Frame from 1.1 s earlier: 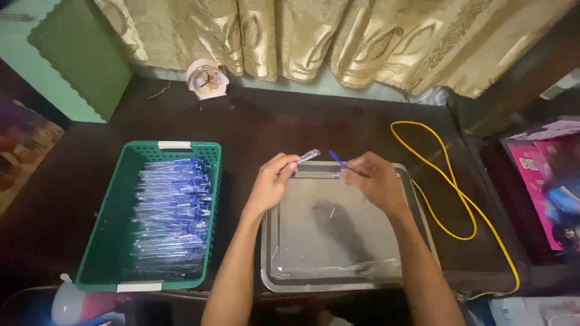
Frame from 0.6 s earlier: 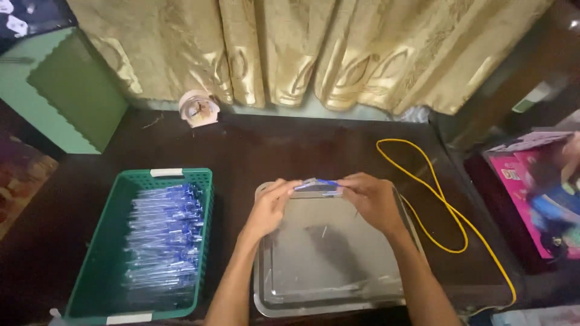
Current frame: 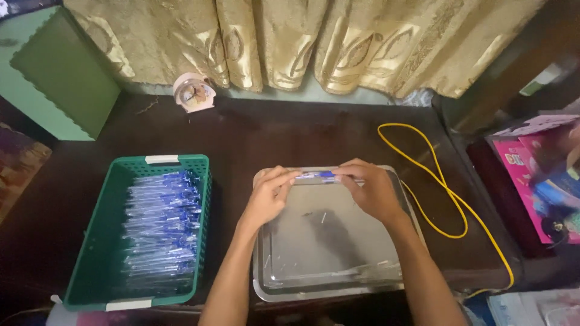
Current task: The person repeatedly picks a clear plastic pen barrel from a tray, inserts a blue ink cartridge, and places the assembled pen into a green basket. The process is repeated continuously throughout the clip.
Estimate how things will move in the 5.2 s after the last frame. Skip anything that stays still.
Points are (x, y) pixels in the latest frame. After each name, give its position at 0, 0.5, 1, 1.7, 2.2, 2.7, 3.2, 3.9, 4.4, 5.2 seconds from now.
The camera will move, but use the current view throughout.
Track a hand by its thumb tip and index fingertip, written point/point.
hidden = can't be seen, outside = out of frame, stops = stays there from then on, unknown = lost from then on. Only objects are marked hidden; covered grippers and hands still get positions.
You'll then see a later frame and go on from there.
clear pen barrel: (299, 176) (297, 181) (297, 184) (168, 204) (156, 187) hidden hidden hidden hidden hidden
blue pen cap: (328, 174) (316, 181) (316, 184) (195, 197) (180, 184) hidden hidden hidden hidden hidden
clear pen barrel: hidden hidden hidden hidden hidden hidden hidden (343, 246) (296, 167) (302, 175)
small metal spring: (324, 217) (324, 217) (324, 217) (324, 217) (324, 217) (324, 217) (324, 217) (324, 217) (324, 217) (329, 202)
left hand: (292, 180)/(304, 173) (303, 184)/(308, 178) (305, 188)/(310, 182) (179, 203)/(178, 207) (161, 187)/(167, 185) (198, 182)/(200, 181) (356, 268)/(350, 269) (328, 255)/(325, 258) (275, 190)/(287, 173) (293, 182)/(300, 176)
right hand: (341, 175)/(333, 172) (329, 182)/(323, 178) (328, 188)/(325, 180) (354, 218)/(352, 205) (366, 208)/(364, 200) (369, 203)/(365, 197) (376, 199)/(376, 197) (376, 198)/(372, 198) (334, 217)/(327, 206) (330, 205)/(328, 206)

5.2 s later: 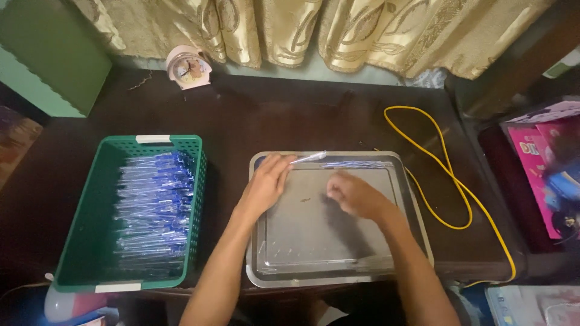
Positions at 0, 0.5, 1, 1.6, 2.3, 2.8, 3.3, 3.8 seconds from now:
small metal spring: (329, 189) (331, 176) (335, 158) hidden hidden hidden hidden hidden
blue ink cartridge: hidden hidden hidden hidden hidden (351, 163) (356, 156) (340, 156)
right hand: (330, 192)/(329, 193) (338, 162)/(337, 157) (343, 161)/(338, 157) (343, 167)/(340, 151) (353, 166)/(349, 164) (356, 169)/(352, 163) (363, 156)/(359, 151) (348, 154)/(340, 151)

